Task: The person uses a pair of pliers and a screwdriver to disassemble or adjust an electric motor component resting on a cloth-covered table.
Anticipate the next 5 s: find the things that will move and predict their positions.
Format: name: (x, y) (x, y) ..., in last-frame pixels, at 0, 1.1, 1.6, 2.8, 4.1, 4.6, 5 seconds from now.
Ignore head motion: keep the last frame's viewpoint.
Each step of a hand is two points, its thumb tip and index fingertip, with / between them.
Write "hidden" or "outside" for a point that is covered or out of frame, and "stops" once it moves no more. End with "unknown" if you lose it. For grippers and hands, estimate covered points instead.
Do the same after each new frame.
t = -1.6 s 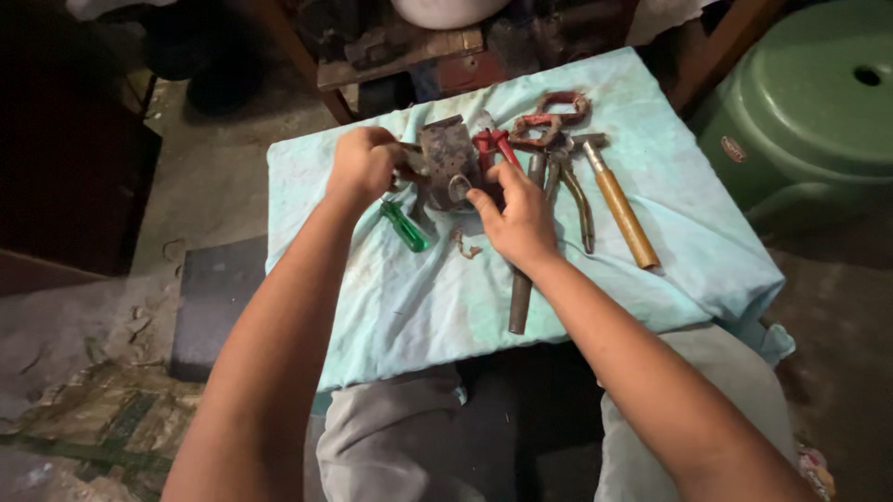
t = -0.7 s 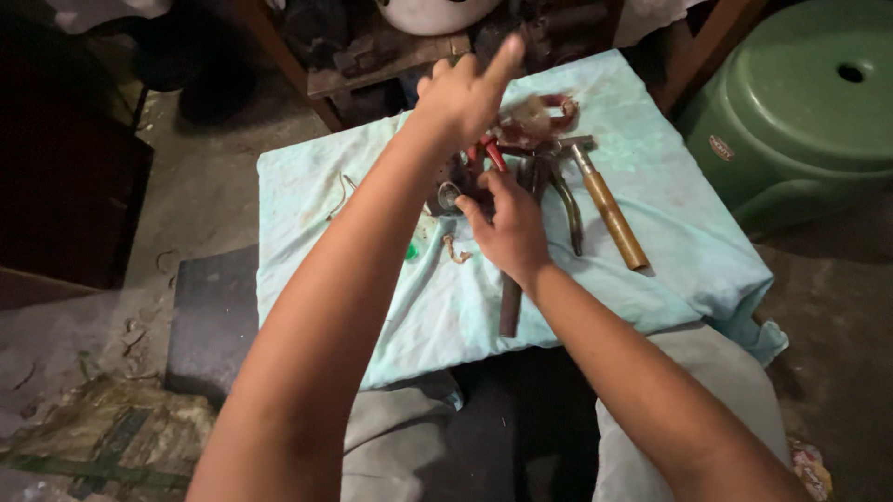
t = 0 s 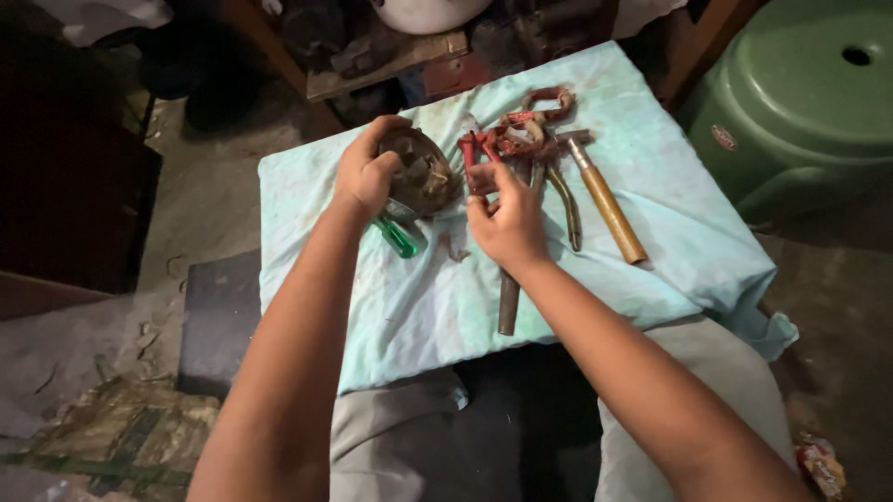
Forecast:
round metal motor housing: (417, 170) (427, 188) (427, 181) (427, 184) (448, 181) (440, 180) (436, 185)
red-handled cutting pliers: (476, 146) (476, 146) (476, 146) (490, 173) (533, 177) (515, 186) (517, 187)
left hand: (396, 163)/(405, 125) (421, 187)/(430, 140) (425, 181)/(426, 130) (424, 192)/(434, 145) (439, 152)/(423, 121) (460, 222)/(430, 179) (450, 207)/(426, 186)
right hand: (470, 195)/(472, 170) (496, 175)/(489, 173) (493, 200)/(496, 201) (523, 175)/(524, 184) (525, 228)/(522, 218) (511, 233)/(498, 219) (510, 231)/(500, 217)

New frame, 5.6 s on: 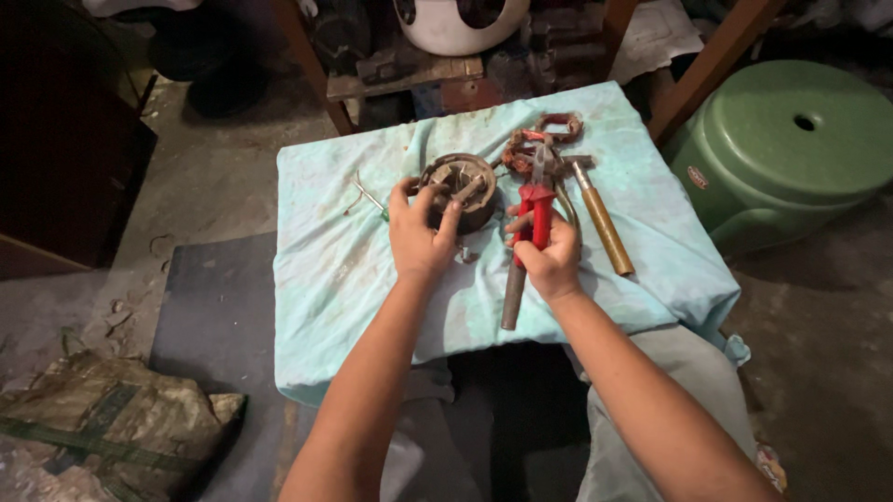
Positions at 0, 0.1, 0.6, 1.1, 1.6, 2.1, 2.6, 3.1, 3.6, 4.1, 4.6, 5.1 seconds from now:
red-handled cutting pliers: (537, 202) (531, 202) (526, 186) (519, 201) (530, 198) (523, 199) (508, 208) stops
left hand: (456, 204)/(441, 189) (456, 204)/(444, 193) (472, 212)/(429, 169) (478, 217)/(419, 166) (476, 219)/(431, 170) (477, 218)/(441, 178) (477, 218)/(456, 179) (458, 200)/(458, 175) (456, 206)/(459, 184) (458, 208)/(456, 186) (453, 188)/(451, 187) (415, 180)/(428, 197)
right hand: (520, 242)/(515, 228) (517, 244)/(511, 228) (527, 223)/(542, 178) (529, 233)/(533, 183) (533, 230)/(546, 200) (533, 230)/(539, 212) (527, 238)/(530, 223) stops

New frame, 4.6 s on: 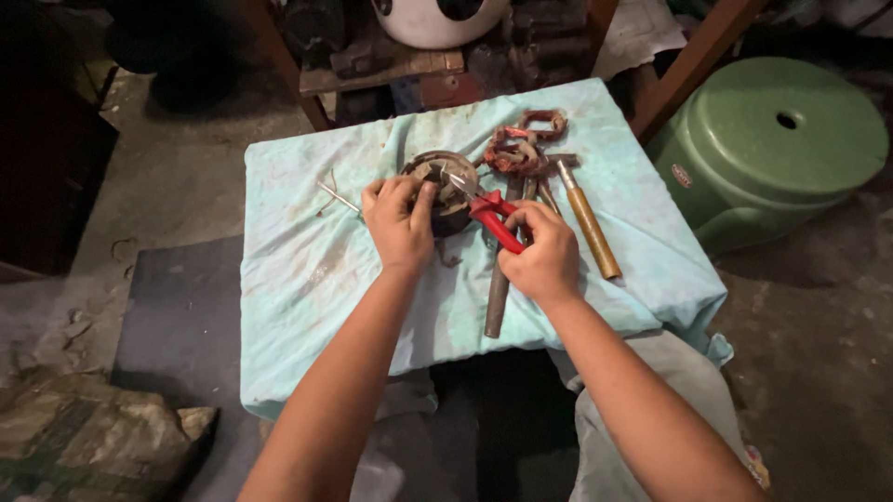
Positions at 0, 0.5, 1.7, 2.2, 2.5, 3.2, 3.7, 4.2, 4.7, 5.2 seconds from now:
left hand: (430, 186)/(427, 184) (389, 177)/(403, 196) (424, 145)/(430, 180) (400, 129)/(425, 149) (405, 125)/(411, 123) (437, 189)/(428, 187) (417, 152)/(438, 176) (415, 158)/(443, 165) (420, 156)/(440, 165) (422, 150)/(438, 170)
right hand: (509, 241)/(511, 225) (508, 239)/(510, 222) (507, 237)/(509, 221) (507, 238)/(509, 221) (507, 239)/(511, 222) (507, 238)/(511, 221) (508, 236)/(510, 219) (490, 239)/(503, 217) stops

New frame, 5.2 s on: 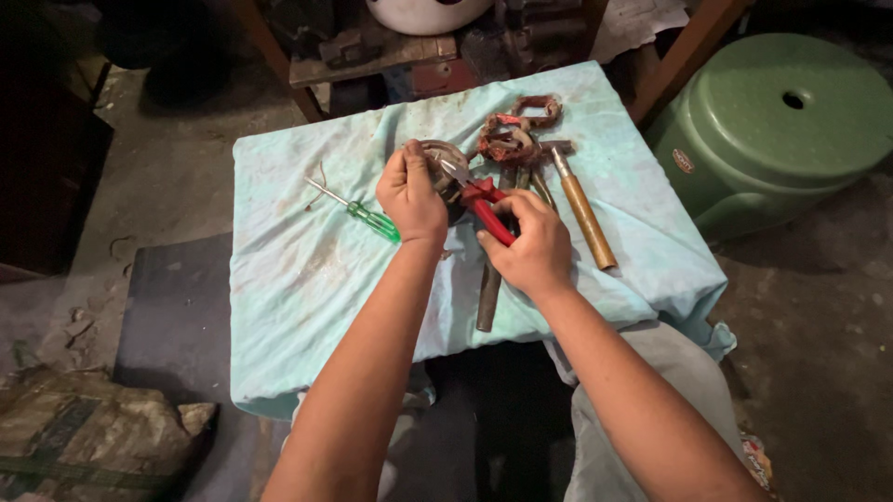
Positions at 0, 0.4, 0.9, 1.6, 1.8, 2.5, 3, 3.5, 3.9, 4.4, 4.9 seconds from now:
red-handled cutting pliers: (480, 195) (487, 193) (489, 192) (486, 193) (489, 193) (506, 187) (494, 217) (475, 225) (484, 213) stops
left hand: (413, 145)/(431, 165) (376, 168)/(384, 178) (370, 183)/(354, 179) (370, 174)/(370, 170) (345, 171)/(354, 179) (438, 211)/(415, 180) (437, 212)/(420, 188) stops
right hand: (481, 235)/(497, 214) (482, 232)/(501, 209) (483, 229)/(503, 210) (482, 231)/(501, 212) (482, 229)/(502, 211) (495, 221)/(511, 208) (516, 253)/(496, 235) (520, 258)/(461, 240) (504, 243)/(472, 234) (518, 231)/(480, 230) (519, 243)/(489, 240)

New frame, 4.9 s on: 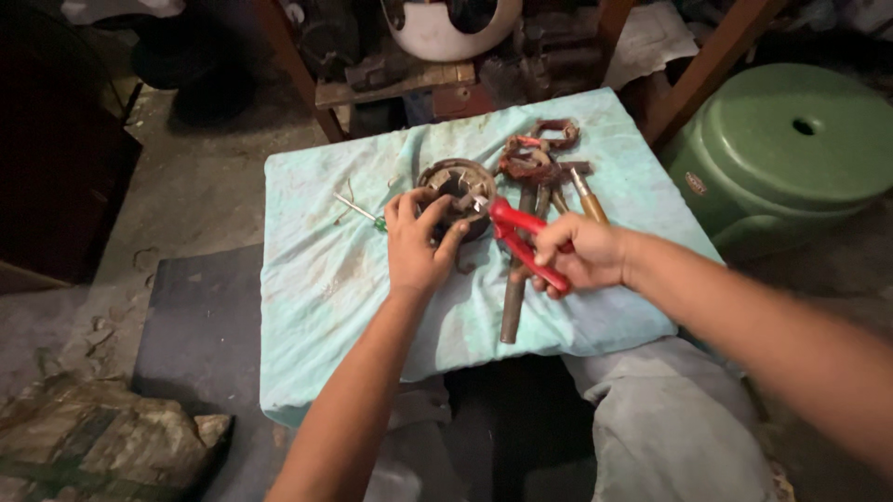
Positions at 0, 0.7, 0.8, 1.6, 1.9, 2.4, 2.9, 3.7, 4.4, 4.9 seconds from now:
right hand: (543, 258)/(512, 255) (526, 264)/(511, 239) (523, 259)/(510, 247) (530, 258)/(501, 260) (524, 261)/(499, 259) (538, 254)/(519, 249) (541, 292)/(515, 268) (510, 266)/(524, 268) (521, 282)/(528, 270) (535, 273)/(534, 257)

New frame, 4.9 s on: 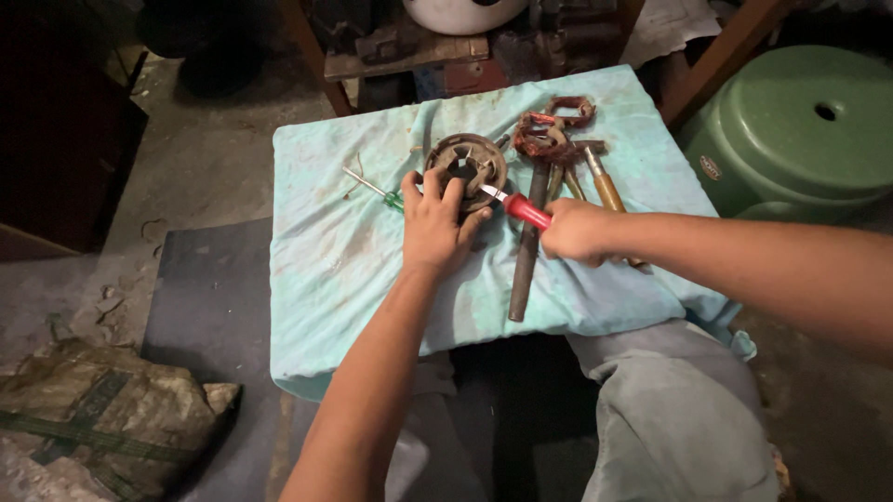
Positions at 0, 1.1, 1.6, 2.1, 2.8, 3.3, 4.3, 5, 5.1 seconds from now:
red-handled cutting pliers: (522, 208) (529, 193) (531, 187) (532, 194) (528, 200) (533, 197) (539, 186) (535, 195) (535, 196)
left hand: (489, 212)/(466, 184) (488, 206)/(468, 184) (488, 205)/(466, 183) (490, 207)/(467, 184) (493, 213)/(457, 163) (495, 212)/(422, 147) (492, 210)/(428, 150) stops
right hand: (549, 252)/(548, 236) (538, 226)/(543, 234) (533, 229)/(571, 225) (539, 240)/(575, 237) (545, 246)/(573, 237) (540, 243)/(575, 222) (540, 229)/(587, 214) (551, 232)/(577, 215) (557, 227)/(577, 213)

